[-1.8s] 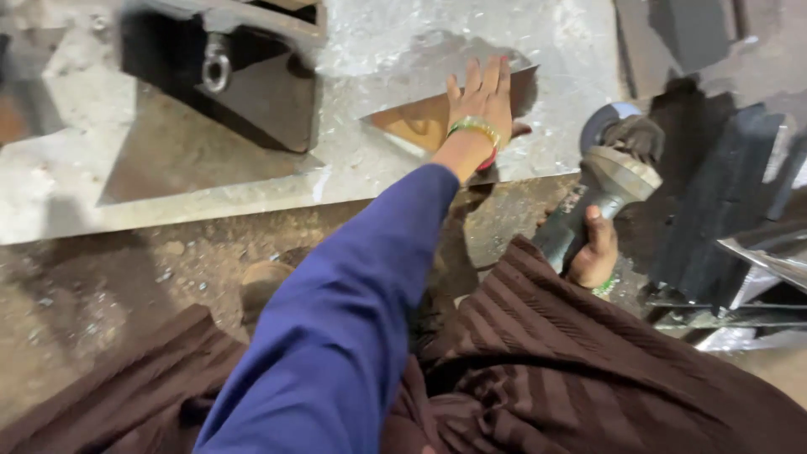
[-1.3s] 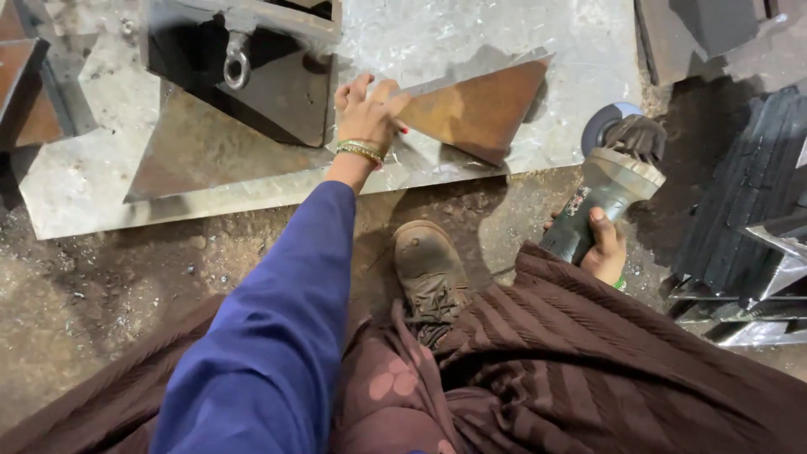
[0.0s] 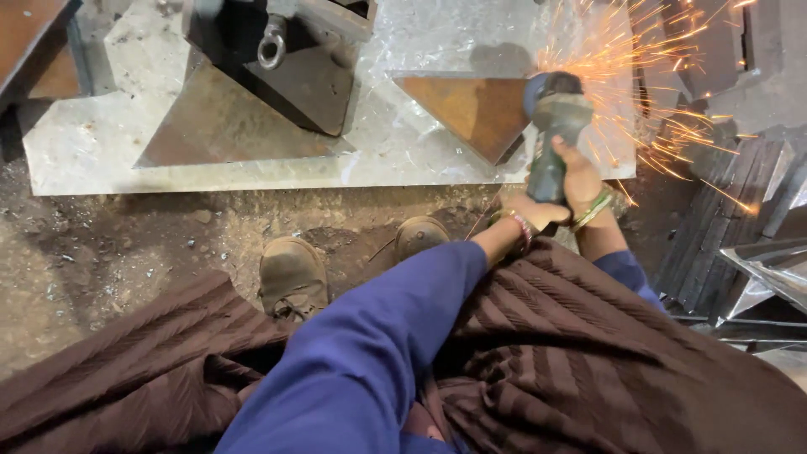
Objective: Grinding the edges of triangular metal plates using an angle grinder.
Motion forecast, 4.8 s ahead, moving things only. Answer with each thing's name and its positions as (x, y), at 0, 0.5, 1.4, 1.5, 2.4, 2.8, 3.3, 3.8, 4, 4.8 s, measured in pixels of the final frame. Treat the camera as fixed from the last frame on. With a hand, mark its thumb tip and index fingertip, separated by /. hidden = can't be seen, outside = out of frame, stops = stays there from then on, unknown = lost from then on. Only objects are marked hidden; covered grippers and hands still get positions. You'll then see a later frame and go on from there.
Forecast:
angle grinder: (555, 136) (553, 173) (465, 116) (491, 114) (544, 99) (438, 83) (492, 102) (529, 99) (564, 95) (576, 127)
left hand: (565, 218)/(544, 218) (552, 256)/(539, 243) (496, 197)/(492, 198) (510, 194)/(502, 193) (546, 176)/(535, 179) (476, 160)/(468, 162) (512, 182)/(504, 182) (546, 173)/(535, 182) (576, 169)/(566, 177) (585, 210)/(573, 205)
right hand: (561, 141)/(546, 151) (550, 181)/(539, 192) (457, 141)/(469, 129) (476, 135)/(490, 127) (478, 112)/(487, 109) (431, 104)/(442, 106) (479, 116)/(491, 116) (487, 109)/(492, 111) (483, 117)/(490, 117) (561, 153)/(569, 149)

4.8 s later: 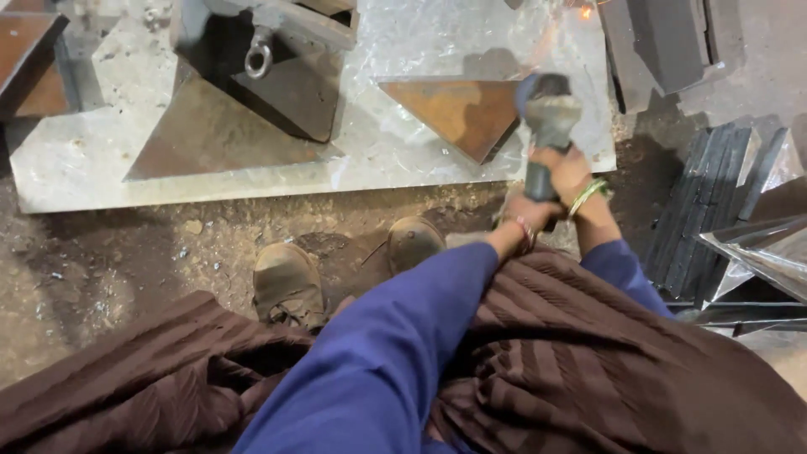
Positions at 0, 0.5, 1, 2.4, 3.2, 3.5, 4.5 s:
angle grinder: (549, 134) (554, 143) (556, 134) (506, 220) (495, 207) (467, 172) (426, 133)
left hand: (563, 213)/(551, 209) (573, 228)/(558, 219) (575, 220)/(565, 209) (528, 301)/(522, 289) (512, 277)/(506, 275) (501, 253)/(497, 251) (475, 219)/(475, 216)
right hand: (535, 160)/(543, 155) (538, 172)/(546, 159) (538, 165)/(549, 149) (489, 248)/(508, 230) (479, 234)/(481, 214) (453, 204)/(472, 184) (420, 169)/(434, 153)

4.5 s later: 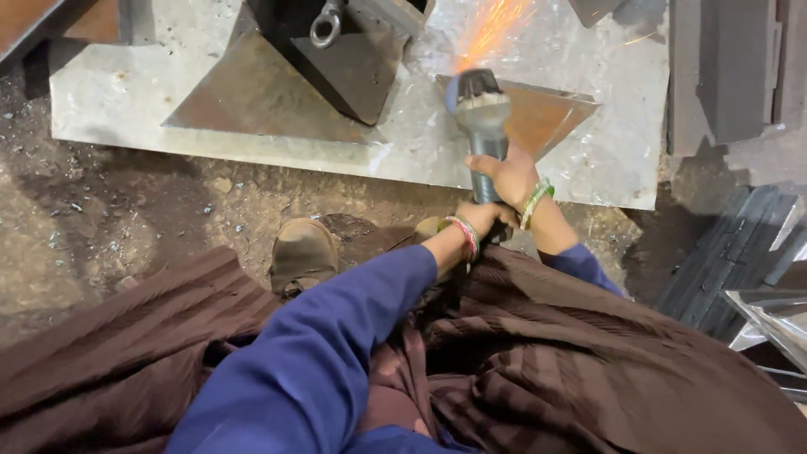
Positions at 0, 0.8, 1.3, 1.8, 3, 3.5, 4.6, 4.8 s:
angle grinder: (484, 131) (537, 178) (535, 182) (522, 186) (507, 157) (577, 156) (487, 111) (544, 123)
left hand: (515, 222)/(514, 221) (543, 256)/(528, 252) (550, 258)/(537, 250) (539, 264)/(527, 259) (516, 242)/(512, 242) (558, 234)/(554, 230) (512, 201)/(516, 201) (548, 202)/(547, 202)
right hand: (474, 164)/(488, 151) (518, 201)/(531, 193) (520, 200)/(533, 193) (507, 214)/(516, 203) (492, 183)/(508, 174) (554, 170)/(563, 175) (481, 143)/(510, 130) (523, 146)/(542, 139)

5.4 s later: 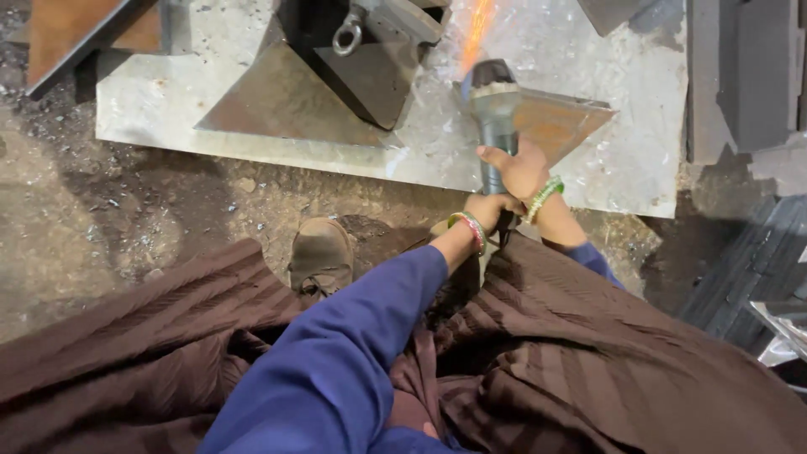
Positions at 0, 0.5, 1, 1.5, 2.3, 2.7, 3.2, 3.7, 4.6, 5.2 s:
angle grinder: (496, 122) (512, 140) (529, 163) (531, 154) (533, 154) (549, 208) (597, 178) (616, 161) (548, 214) (576, 180)
left hand: (520, 207)/(519, 208) (523, 222)/(521, 219) (545, 244)/(539, 236) (542, 241)/(539, 241) (535, 239)/(540, 237) (557, 293)/(549, 289) (599, 268)/(593, 259) (614, 248)/(605, 241) (592, 290)/(585, 284) (592, 261)/(584, 254)
right hand: (484, 151)/(500, 145) (499, 165)/(514, 160) (524, 189)/(538, 180) (524, 177)/(542, 175) (524, 181)/(534, 174) (539, 234)/(556, 221) (582, 205)/(604, 189) (594, 189)/(613, 173) (546, 244)/(566, 217) (559, 209)/(573, 193)

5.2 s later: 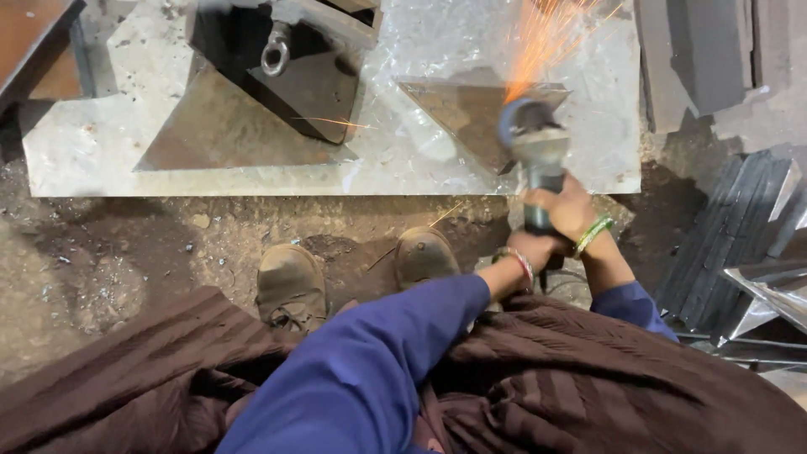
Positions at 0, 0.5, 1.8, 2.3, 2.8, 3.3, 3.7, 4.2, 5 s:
angle grinder: (540, 161) (474, 147) (460, 133) (503, 120) (576, 121) (464, 115) (566, 130) (542, 151) (562, 146)
left hand: (566, 242)/(557, 234) (510, 222)/(507, 222) (491, 223)/(495, 219) (516, 209)/(520, 210) (568, 199)/(570, 202) (492, 200)/(497, 201) (567, 216)/(563, 217) (562, 234)/(562, 230) (580, 238)/(576, 237)
right hand: (524, 195)/(537, 175) (465, 184)/(484, 162) (456, 170)/(480, 147) (484, 145)/(508, 132) (552, 138)/(570, 134) (458, 146)/(484, 120) (552, 154)/(568, 147) (530, 189)/(544, 164) (546, 180)/(566, 160)

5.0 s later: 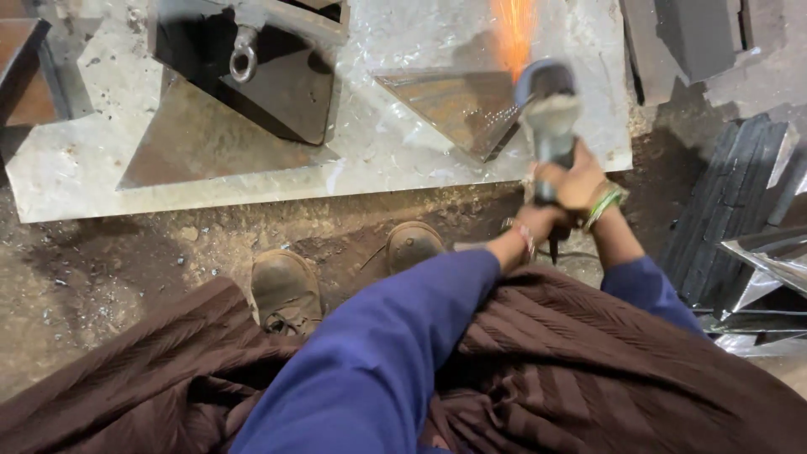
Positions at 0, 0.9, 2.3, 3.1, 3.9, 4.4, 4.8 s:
angle grinder: (551, 129) (518, 185) (493, 130) (518, 113) (535, 120) (543, 120) (518, 112)
left hand: (573, 222)/(570, 220) (543, 277)/(542, 274) (515, 222)/(510, 216) (528, 204)/(521, 202) (531, 216)/(532, 215) (526, 214)/(529, 212) (518, 205)/(522, 201)
right hand: (535, 164)/(555, 142) (501, 215)/(521, 195) (479, 163)/(487, 154) (501, 141)/(512, 131) (515, 143)/(529, 139) (525, 138)/(539, 135) (504, 142)/(521, 125)

